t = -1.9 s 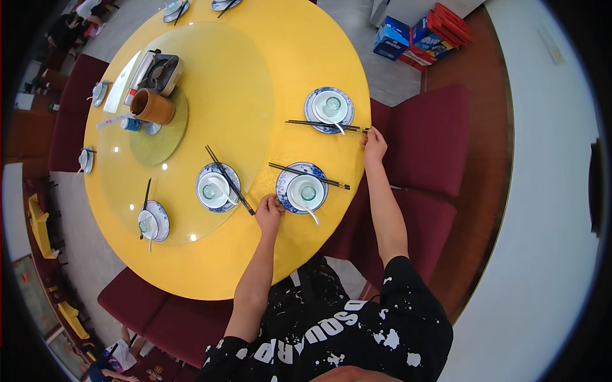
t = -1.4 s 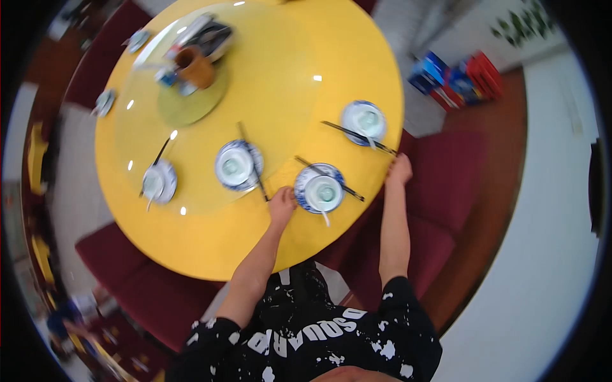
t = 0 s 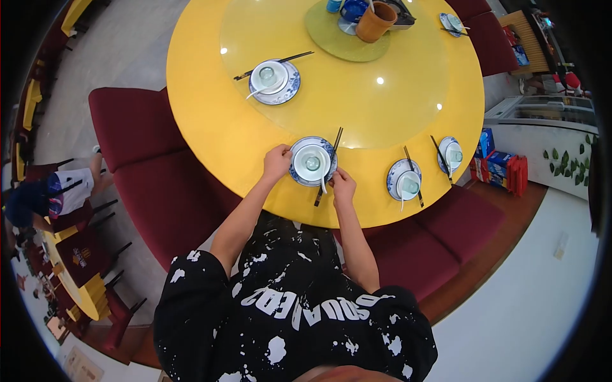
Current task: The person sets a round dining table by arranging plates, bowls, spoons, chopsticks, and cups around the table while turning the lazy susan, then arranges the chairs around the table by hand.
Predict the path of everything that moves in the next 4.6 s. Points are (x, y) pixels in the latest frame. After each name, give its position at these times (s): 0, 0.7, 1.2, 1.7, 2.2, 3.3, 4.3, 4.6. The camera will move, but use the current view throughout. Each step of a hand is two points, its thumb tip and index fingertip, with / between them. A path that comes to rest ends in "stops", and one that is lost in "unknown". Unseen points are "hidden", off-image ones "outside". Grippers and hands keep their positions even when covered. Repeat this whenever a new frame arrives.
blue-and-white plate set with bowl, cup, spoon and chopsticks: (313, 160) (280, 172) stops
blue-and-white plate set with bowl, cup and spoon: (274, 81) (274, 81) (274, 81) (274, 81) (268, 88) (198, 91) stops
pair of black chopsticks: (274, 64) (274, 64) (274, 64) (274, 64) (267, 71) (193, 77) (197, 74) (197, 71)
left hand: (290, 152)/(289, 149) (261, 160)/(261, 156) (256, 168)/(257, 163) (241, 96)/(244, 95) (242, 92)/(245, 92) (180, 99)/(183, 98) (166, 91)/(167, 89) (167, 89)/(170, 87)
right hand: (334, 171)/(333, 168) (299, 186)/(300, 183) (296, 188)/(297, 184) (301, 104)/(306, 100) (291, 92)/(291, 90) (218, 89)/(219, 87) (255, 130)/(254, 128) (275, 122)/(274, 120)

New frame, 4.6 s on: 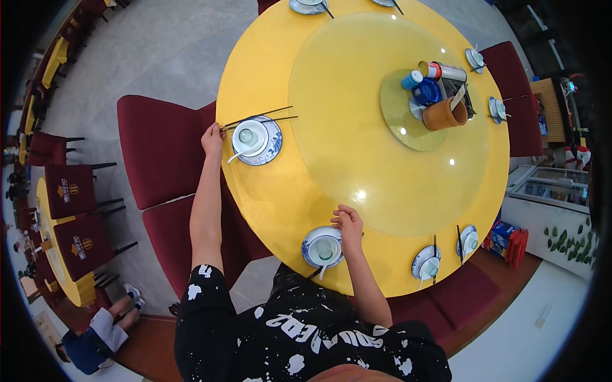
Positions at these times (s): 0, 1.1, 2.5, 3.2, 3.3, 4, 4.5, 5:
maroon covered chair: (416, 308) (416, 308) (416, 308) (416, 308) (416, 308) (415, 334) (419, 335) (427, 337)
left hand: (216, 125)/(218, 122) (223, 125)/(226, 122) (329, 313)/(328, 307) (365, 340)/(365, 336) (368, 339)/(368, 335) (410, 365)/(421, 354) (408, 364)/(421, 353) (449, 340)/(452, 325)
right hand: (342, 212)/(339, 207) (346, 227)/(344, 222) (423, 363)/(427, 362) (414, 361)/(412, 350) (413, 360)/(410, 349) (456, 331)/(463, 325) (453, 334)/(460, 327) (468, 327)/(476, 313)

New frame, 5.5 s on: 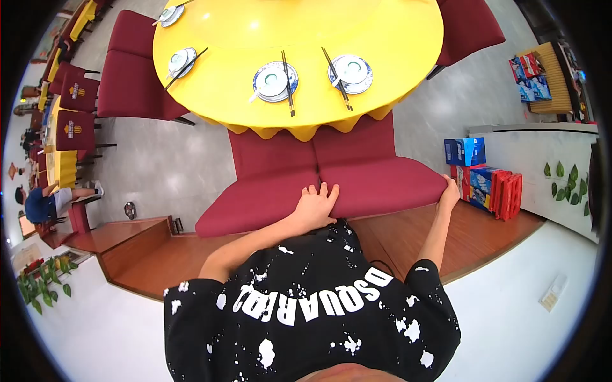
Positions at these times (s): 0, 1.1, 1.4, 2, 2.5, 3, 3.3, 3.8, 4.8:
maroon covered chair: (268, 189) (262, 190) (253, 185) (233, 163) stops
maroon covered chair: (132, 88) (132, 88) (132, 88) (132, 88) (132, 88) (132, 88) (126, 79) (128, 81) (120, 82)
left hand: (332, 219)/(335, 185) (193, 212)/(201, 208) (193, 205)/(198, 200) (165, 202)/(177, 197) (127, 185)/(133, 183) (99, 156)/(104, 154) (91, 117)/(95, 117) (101, 50)/(102, 42) (102, 53)/(106, 50)
right hand: (450, 179)/(445, 174) (294, 223)/(292, 193) (281, 222)/(285, 192) (172, 205)/(184, 196) (156, 173)/(166, 166) (102, 93)/(109, 87) (95, 77)/(106, 73) (101, 78)/(106, 65) (97, 74)/(100, 66)

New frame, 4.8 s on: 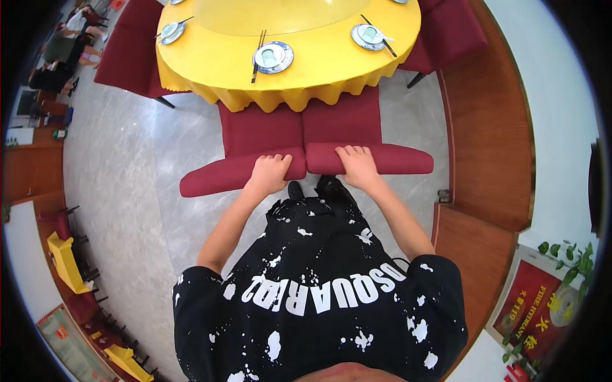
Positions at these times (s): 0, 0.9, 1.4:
left hand: (283, 182)/(287, 159) (319, 171)/(321, 142) (317, 172)/(325, 144)
right hand: (346, 172)/(339, 151) (333, 166)/(328, 145) (346, 172)/(342, 146)

